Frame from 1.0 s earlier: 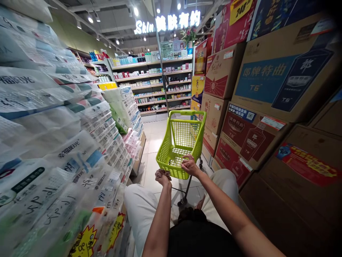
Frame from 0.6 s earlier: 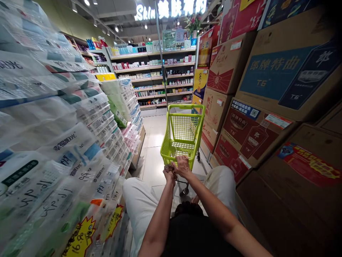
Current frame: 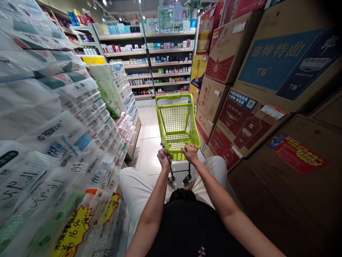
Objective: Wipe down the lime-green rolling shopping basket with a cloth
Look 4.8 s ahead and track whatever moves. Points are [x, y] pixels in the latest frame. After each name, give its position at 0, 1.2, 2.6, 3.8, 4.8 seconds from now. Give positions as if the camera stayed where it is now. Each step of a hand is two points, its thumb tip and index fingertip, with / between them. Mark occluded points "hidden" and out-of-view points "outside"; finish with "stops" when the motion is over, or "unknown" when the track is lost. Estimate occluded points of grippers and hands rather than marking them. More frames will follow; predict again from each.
lime-green rolling shopping basket: [178, 132] [168, 134] [163, 133] stops
pinkish-mauve cloth: [164, 154] [161, 150] [159, 143] [145, 135] [141, 138]
left hand: [166, 149]/[165, 153] [168, 155]/[168, 148] [161, 148]/[162, 142] [148, 139]/[149, 133] [142, 138]/[137, 134]

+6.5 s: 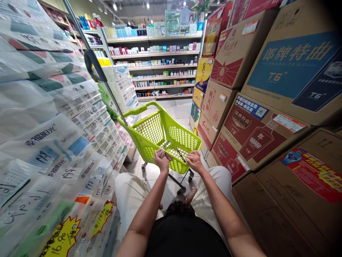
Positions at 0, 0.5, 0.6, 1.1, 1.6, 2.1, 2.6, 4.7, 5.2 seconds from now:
pinkish-mauve cloth: [161, 153] [177, 166] [180, 169] [180, 173] [179, 170] [179, 172] [176, 169] [165, 161] [162, 159]
right hand: [187, 157]/[189, 164] [186, 158]/[188, 165] [188, 157]/[188, 164] [190, 156]/[187, 163] [189, 156]/[187, 164] [187, 157]/[186, 164] [188, 157]/[187, 164] [191, 157]/[194, 165] [178, 154]/[182, 157]

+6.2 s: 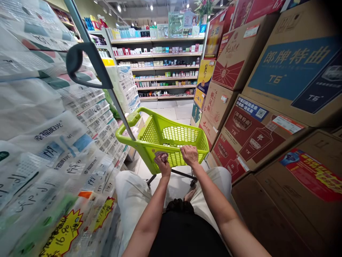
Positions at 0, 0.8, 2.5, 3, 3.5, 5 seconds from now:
pinkish-mauve cloth: [162, 157] [145, 152] hidden [151, 155] hidden hidden
left hand: [165, 158]/[164, 156] [152, 150]/[147, 148] unknown
right hand: [181, 149]/[183, 152] [184, 148]/[186, 152] [183, 150]/[186, 152] [183, 150]/[186, 152] [183, 150]/[187, 152] [188, 150]/[188, 153]

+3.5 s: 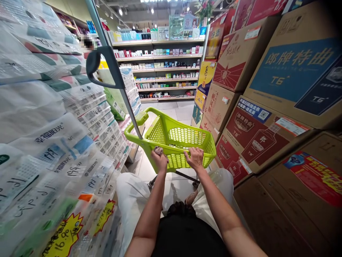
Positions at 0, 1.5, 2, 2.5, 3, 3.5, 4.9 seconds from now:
pinkish-mauve cloth: hidden hidden hidden [185, 160] [166, 154] [189, 155] hidden
right hand: [185, 151]/[188, 153] [190, 151]/[189, 154] [190, 151]/[189, 154] [193, 151]/[192, 152] [207, 151]/[205, 154] [217, 149]/[205, 149] [210, 146]/[201, 144]

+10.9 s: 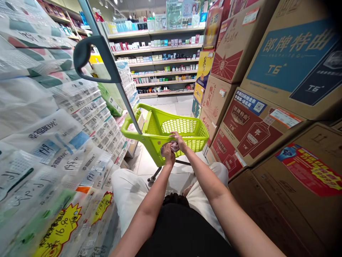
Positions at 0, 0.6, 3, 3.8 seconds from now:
lime-green rolling shopping basket: [167, 134] [166, 134] [175, 136] [173, 135]
pinkish-mauve cloth: [171, 148] [142, 150] [139, 133] [141, 139]
left hand: [172, 148]/[174, 146] [144, 150]/[140, 147] [144, 139]/[141, 135] [150, 142]/[146, 140]
right hand: [175, 136]/[169, 134] [175, 137]/[168, 138] [173, 136]/[171, 142] [172, 137]/[171, 142]

